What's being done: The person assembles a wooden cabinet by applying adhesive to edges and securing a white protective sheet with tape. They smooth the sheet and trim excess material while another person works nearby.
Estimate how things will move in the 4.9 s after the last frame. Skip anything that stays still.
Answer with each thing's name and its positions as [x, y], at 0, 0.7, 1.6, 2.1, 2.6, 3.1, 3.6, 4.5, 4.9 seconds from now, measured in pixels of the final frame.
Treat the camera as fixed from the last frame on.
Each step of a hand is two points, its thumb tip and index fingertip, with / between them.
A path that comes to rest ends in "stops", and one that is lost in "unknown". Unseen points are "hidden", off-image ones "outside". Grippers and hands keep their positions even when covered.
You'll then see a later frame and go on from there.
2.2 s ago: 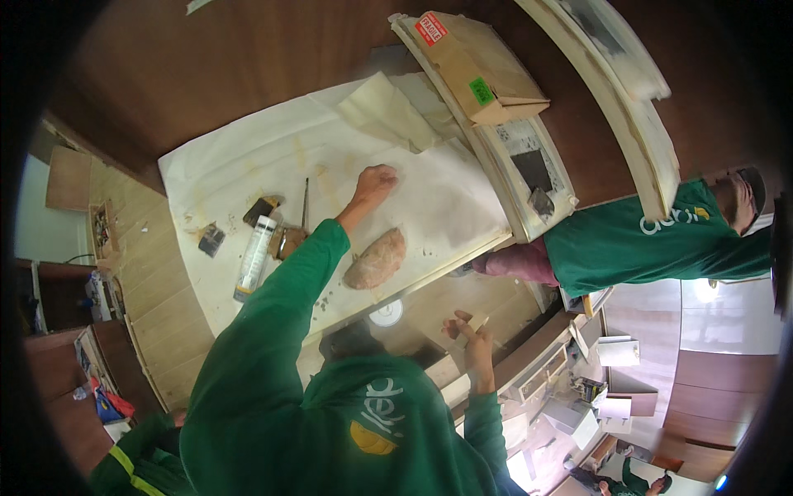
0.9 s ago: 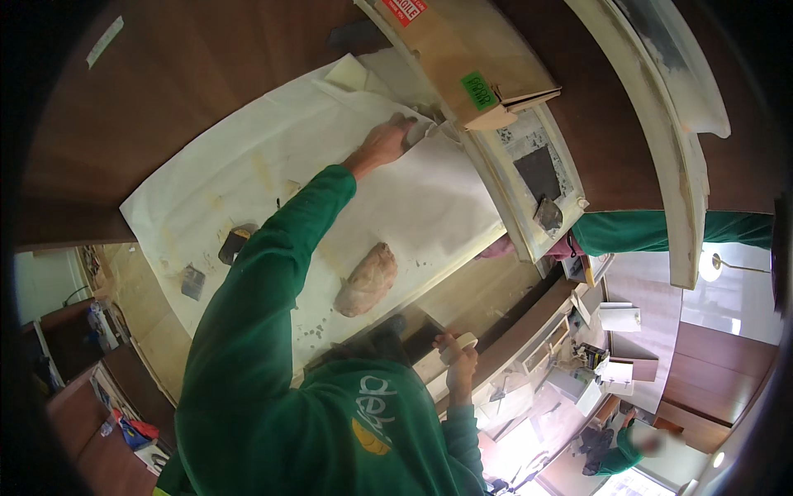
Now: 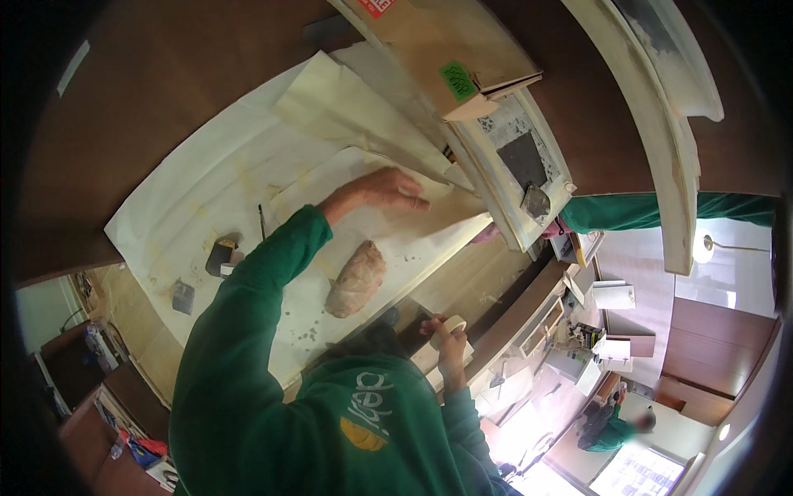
roll of masking tape: [449, 330] [466, 300] [442, 345] [467, 318] [407, 234] [352, 211] stops
large white protective sheet: [279, 155] [268, 160] [309, 159] [284, 121] [267, 166] [268, 159] [254, 146] [295, 151] [314, 142]
left hand: [423, 210]/[415, 191] [391, 155]/[397, 144] [409, 101]/[416, 91] [402, 122]/[406, 110] [416, 137]/[415, 131] [420, 145]/[422, 140] [319, 83]/[299, 57] [344, 36]/[337, 31] [352, 20]/[347, 13]
right hand: [436, 320]/[435, 317] [435, 287]/[440, 275] [417, 333]/[418, 329] [437, 307]/[450, 296] [377, 252]/[381, 240] [441, 188]/[462, 173] [454, 166]/[470, 155] [464, 169]/[466, 165] [455, 173]/[453, 167]

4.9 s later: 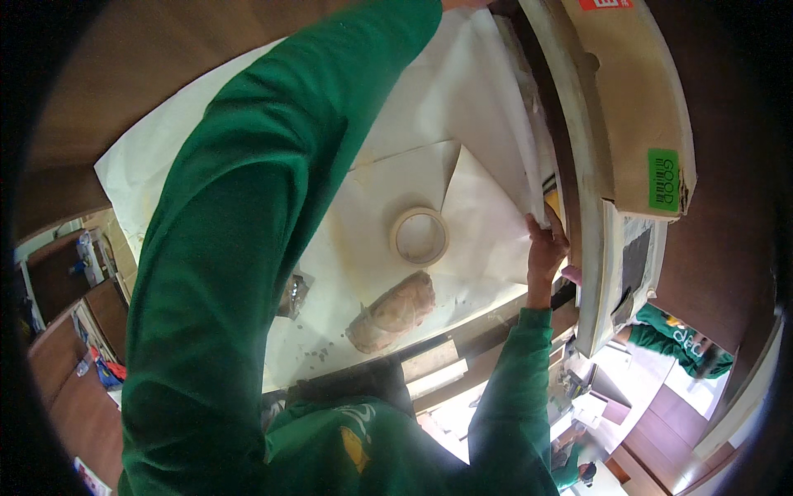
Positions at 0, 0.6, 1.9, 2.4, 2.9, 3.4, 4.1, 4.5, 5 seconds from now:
large white protective sheet: [396, 118] [377, 121] [478, 131] [338, 104] [359, 105] [358, 99] [381, 101] [421, 130] [327, 98]
left hand: outside [497, 26]/[503, 15] [542, 91]/[545, 76] [548, 106]/[547, 89] [555, 105]/[548, 94] [551, 111]/[547, 104] [345, 111]/[354, 110] [523, 61]/[544, 56] [525, 54]/[529, 41]
right hand: [542, 216]/[542, 208] [538, 202]/[550, 196] [559, 180]/[563, 181] [549, 183]/[561, 181] [551, 185]/[562, 181] [550, 185]/[558, 182] [549, 187]/[558, 188] [553, 188]/[564, 187] [557, 193]/[561, 193]

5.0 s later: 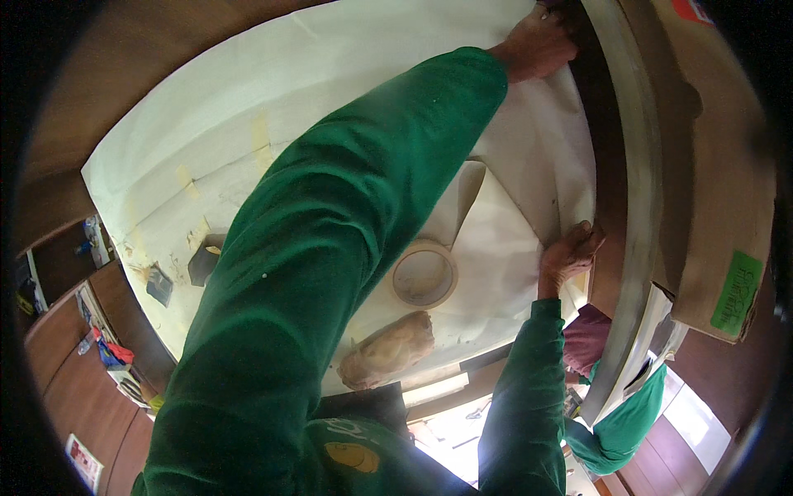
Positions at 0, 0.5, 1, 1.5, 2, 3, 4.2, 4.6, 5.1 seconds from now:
large white protective sheet: [328, 93] [335, 100] [350, 96] [366, 99] [375, 104] [361, 100] [348, 103] [335, 110] [349, 96]
left hand: [563, 54]/[567, 39] [535, 51]/[532, 43] [542, 38]/[538, 15] [548, 35]/[536, 29] [547, 63]/[534, 38] [555, 54]/[533, 24] [560, 62]/[535, 17] [561, 64]/[533, 18] [556, 69]/[541, 28]
right hand: [587, 222]/[591, 220] [592, 224]/[599, 219] [576, 234]/[592, 222] [558, 87]/[563, 96] [563, 93]/[584, 93] [561, 41]/[567, 46] [558, 29]/[561, 31] [562, 29]/[563, 31] [556, 27]/[558, 26]

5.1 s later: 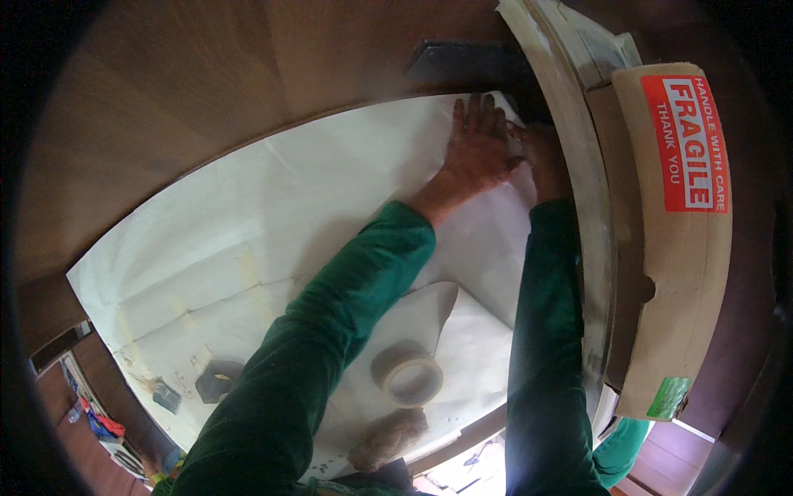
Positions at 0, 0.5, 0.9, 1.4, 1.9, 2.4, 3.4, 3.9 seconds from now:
large white protective sheet: [322, 205] [328, 201] [328, 201] [328, 200] [326, 199] [320, 202] [450, 222] [488, 244]
left hand: [520, 160]/[505, 116] [520, 161]/[498, 110] [528, 152]/[504, 101] [546, 158]/[521, 91] [544, 158]/[521, 94] [519, 150]/[502, 116] [524, 158]/[501, 104] [533, 186]/[520, 150]
right hand: [521, 115]/[521, 110] [529, 129]/[528, 121] [534, 135]/[528, 127] [558, 132]/[555, 120] [546, 140]/[540, 126] [520, 130]/[519, 122] [561, 331]/[555, 336] [558, 312]/[568, 304]

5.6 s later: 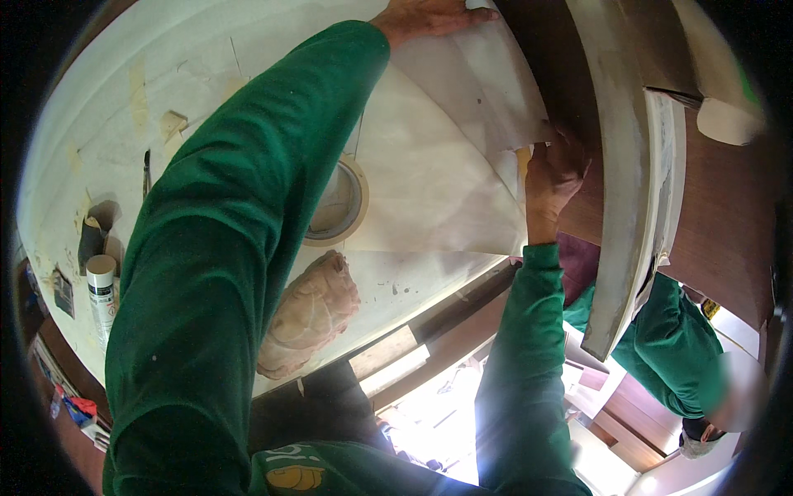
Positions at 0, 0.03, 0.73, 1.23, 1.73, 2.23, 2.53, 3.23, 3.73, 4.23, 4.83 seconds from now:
large white protective sheet: [415, 68] [416, 68] [412, 59] [414, 60] [417, 55] [294, 16] [282, 15] [267, 23] stops
left hand: [494, 16]/outside [492, 15]/outside [496, 11]/outside [498, 18]/outside [495, 28]/outside [491, 38]/outside [488, 36]/outside [487, 1]/outside stops
right hand: [549, 138]/[552, 122] [547, 136]/[546, 118] [538, 141]/[533, 135] [557, 130]/[540, 126] [530, 117]/[540, 121] [526, 121]/[525, 108] [525, 126]/[522, 108] [520, 125]/[525, 109] [516, 122]/[521, 118] [523, 130]/[528, 136] [529, 139]/[531, 138]

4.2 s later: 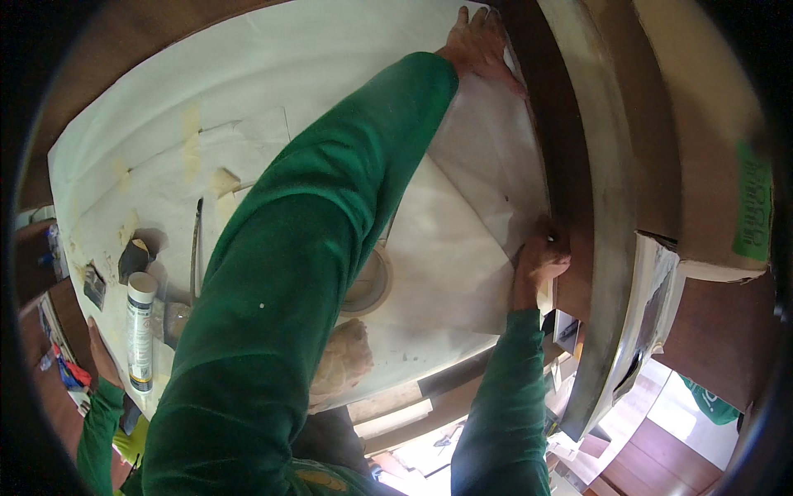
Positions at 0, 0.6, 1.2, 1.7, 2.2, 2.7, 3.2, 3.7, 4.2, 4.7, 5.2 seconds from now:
roll of masking tape: [369, 280] [369, 280] [369, 280] [369, 280] [369, 280] [369, 280] [369, 280] [369, 280] [369, 280] [360, 262] [507, 85]
large white protective sheet: [316, 87] [313, 86] [316, 88] [336, 100] [315, 96] [302, 88] [303, 78] [266, 98] [267, 99] [283, 101] [309, 97]
left hand: [518, 97]/[496, 30] [520, 91]/[500, 13] [519, 67]/[501, 30] [530, 214]/[544, 167] [526, 82]/[504, 53] [507, 50]/[492, 17] [257, 279]/[289, 214] unknown
right hand: [542, 218]/[547, 224] [547, 226]/[549, 225] [534, 228]/[544, 216] [531, 221]/[543, 211] [532, 230]/[547, 214] [528, 226]/[542, 211] [528, 223]/[545, 211] [535, 209]/[545, 206] [532, 209]/[542, 208] [526, 213]/[538, 203] [529, 218]/[545, 204]

